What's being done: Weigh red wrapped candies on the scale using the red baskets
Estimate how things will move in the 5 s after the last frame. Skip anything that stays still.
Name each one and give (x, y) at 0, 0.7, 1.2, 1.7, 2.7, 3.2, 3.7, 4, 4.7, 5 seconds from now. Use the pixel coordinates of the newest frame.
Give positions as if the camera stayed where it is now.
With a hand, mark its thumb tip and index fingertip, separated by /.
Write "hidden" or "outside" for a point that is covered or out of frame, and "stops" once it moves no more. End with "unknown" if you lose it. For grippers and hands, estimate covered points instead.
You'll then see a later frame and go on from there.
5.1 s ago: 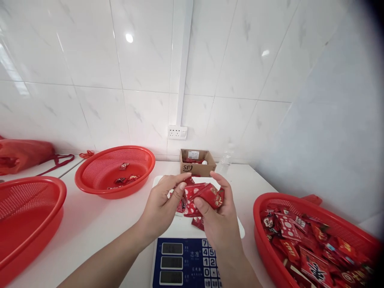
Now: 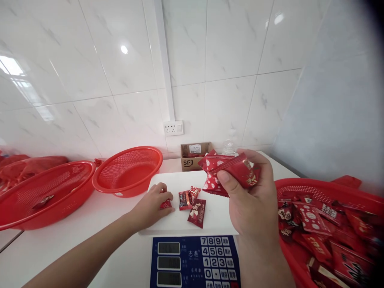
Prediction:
red candy with silver ends: (166, 204) (131, 167) stops
small dark wrapped candy: (184, 200) (186, 207) (159, 185) (143, 173) stops
red and white patterned candy: (194, 194) (194, 194) (194, 194) (197, 196) (116, 182) stops
dark red candy packet: (197, 212) (197, 212) (197, 212) (197, 212) (207, 214) (144, 158) hidden hidden hidden hidden
red candy packet with gold lettering: (239, 171) (249, 171) (257, 171) (252, 171) (251, 172) (250, 171) (201, 176) (184, 180) (197, 174) (187, 179)
red candy packet with white dots: (213, 176) (221, 174) (227, 174) (223, 177) (221, 176) (219, 176) (182, 187) (171, 196) (184, 185) (178, 190)
dark red candy packet with white emblem: hidden hidden hidden hidden hidden hidden (172, 169) (156, 176) (166, 192) (154, 198)
left hand: (173, 208)/(173, 203) (190, 213)/(202, 204) (146, 163)/(154, 161) (198, 201)/(202, 194) (205, 226)/(215, 222) (142, 164)/(149, 161) (183, 196)/(183, 169) (166, 184)/(169, 169) (167, 187)/(175, 178) (173, 194)/(177, 179)
right hand: (219, 172)/(239, 153) (228, 170)/(249, 152) (233, 170)/(256, 152) (231, 170)/(252, 152) (229, 170)/(249, 153) (227, 167)/(246, 152) (186, 175)/(197, 163) (171, 181)/(183, 170) (182, 174)/(197, 164) (174, 179)/(186, 168)

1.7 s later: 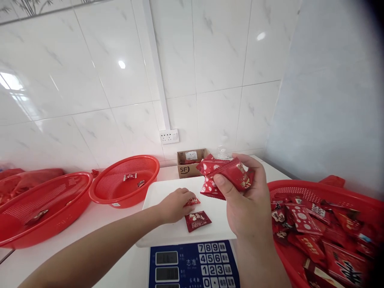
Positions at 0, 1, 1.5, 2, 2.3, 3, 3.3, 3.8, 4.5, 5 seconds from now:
red and white patterned candy: (193, 202) (113, 192) stops
dark red candy packet: (197, 220) (204, 220) (141, 167) hidden hidden hidden hidden hidden hidden hidden
red candy packet with gold lettering: (234, 174) (234, 175) (233, 174) (192, 181) (177, 186) (190, 180) (181, 185) (183, 184) (181, 203) (183, 204)
red candy packet with white dots: (210, 181) (208, 180) (208, 180) (175, 193) (165, 202) (179, 191) (173, 197) (164, 192) (159, 200) (160, 200)
dark red candy packet with white emblem: hidden hidden hidden (164, 176) (150, 183) (162, 199) (150, 204) stops
left hand: (194, 208)/(198, 200) (201, 232)/(211, 228) (139, 172)/(145, 169) (176, 201)/(176, 175) (161, 191)/(165, 176) (164, 195)/(171, 185) (168, 200)/(173, 186) (163, 196)/(164, 190) (158, 197)/(159, 197) (161, 201)/(161, 203)
right hand: (217, 174)/(233, 158) (215, 174)/(232, 159) (213, 172)/(229, 158) (178, 181)/(189, 170) (166, 187)/(176, 177) (176, 181)/(190, 170) (168, 186)/(180, 175) (173, 184)/(182, 177) (185, 194)/(186, 179) (190, 203)/(179, 200)

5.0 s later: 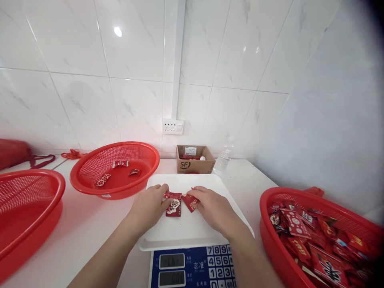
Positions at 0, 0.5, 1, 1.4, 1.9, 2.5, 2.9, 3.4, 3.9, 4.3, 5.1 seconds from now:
red candy packet with gold lettering: (191, 202) (193, 200) (193, 197) (192, 199) (188, 192) (186, 196) (188, 198) (188, 200) (186, 199) (184, 192) (186, 198)
left hand: (168, 196)/(166, 198) (178, 209)/(179, 207) (177, 205)/(180, 200) (178, 206)/(180, 202) (182, 188)/(177, 200) (183, 187)/(182, 198) (182, 187)/(178, 200) (184, 189)/(180, 204) (190, 198)/(184, 211) (188, 194)/(183, 207) (193, 198)/(197, 206)
right hand: (200, 202)/(186, 197) (198, 199)/(192, 204) (200, 196)/(193, 188) (197, 201)/(191, 203) (194, 187)/(185, 181) (181, 200)/(186, 211) (184, 199)/(187, 214) (190, 189)/(195, 207) (190, 187)/(196, 205) (185, 199)/(180, 205) (192, 189)/(195, 206)

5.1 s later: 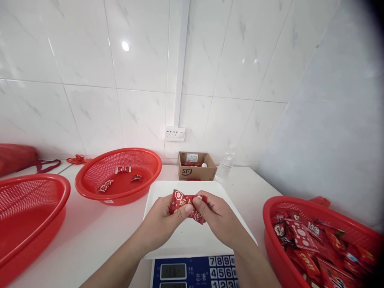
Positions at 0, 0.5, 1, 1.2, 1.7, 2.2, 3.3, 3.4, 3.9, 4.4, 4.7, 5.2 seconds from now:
red candy packet with gold lettering: (188, 205) (188, 204) (197, 210) (196, 210) (193, 200) (199, 196) (196, 210) (197, 210) (201, 208) (205, 212) (202, 211) (201, 206)
red candy packet with white dots: hidden hidden (167, 203) (168, 209) (176, 217) (180, 220) (184, 221) (184, 219) (185, 217) stops
dark red candy packet with white emblem: (179, 207) (179, 207) (179, 207) (179, 207) (181, 202) (184, 198) stops
left hand: (194, 205)/(199, 213) (179, 188)/(171, 207) (173, 199)/(176, 195) (174, 209)/(177, 207) (184, 219)/(189, 213) (179, 220)/(180, 228) (192, 233)/(194, 219) (191, 233)/(193, 212) (194, 230)/(189, 204) stops
right hand: (193, 195)/(197, 213) (194, 193)/(200, 213) (203, 196)/(201, 199) (197, 209)/(189, 207) (194, 212)/(182, 203) (194, 210)/(188, 202) (192, 213)/(181, 209) (194, 213)/(180, 210) (201, 212)/(188, 206) (206, 216)/(195, 214) (202, 214)/(191, 215) (200, 209)/(194, 197)

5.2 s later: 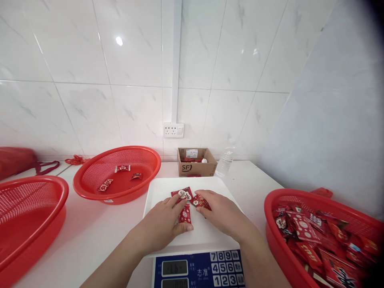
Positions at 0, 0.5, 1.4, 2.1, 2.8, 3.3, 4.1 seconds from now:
left hand: (194, 227)/(188, 201) (188, 225)/(188, 210) (189, 220)/(187, 203) (191, 221)/(190, 200) (164, 190)/(165, 171) (161, 200)/(165, 173) (149, 208)/(157, 179)
right hand: (200, 206)/(194, 194) (201, 207)/(191, 195) (200, 199)/(193, 195) (200, 204)/(192, 194) (309, 248)/(290, 231) (332, 287)/outside (283, 224)/(263, 218)

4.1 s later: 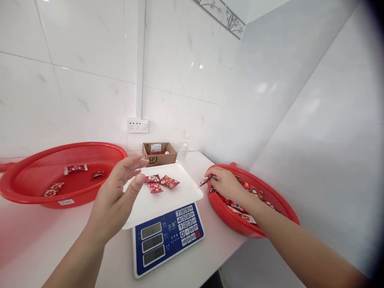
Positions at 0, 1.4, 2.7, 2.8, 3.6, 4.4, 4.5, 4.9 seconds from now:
glossy dark red candy: (206, 181) hidden (180, 166) (196, 157) (248, 152) (255, 154) stops
left hand: (143, 172)/(142, 158) (144, 174)/(143, 159) (154, 175)/(153, 164) (155, 175)/(154, 165) (179, 196)/(172, 174) (174, 190)/(172, 178) (173, 190)/(172, 178) (171, 186)/(171, 176)
right hand: (213, 179)/(205, 180) (173, 197)/(167, 199) (177, 155)/(176, 162) (203, 151)/(202, 150) (253, 150)/(256, 150) (258, 150)/(264, 150) (258, 150)/(265, 150) (253, 151)/(262, 149)

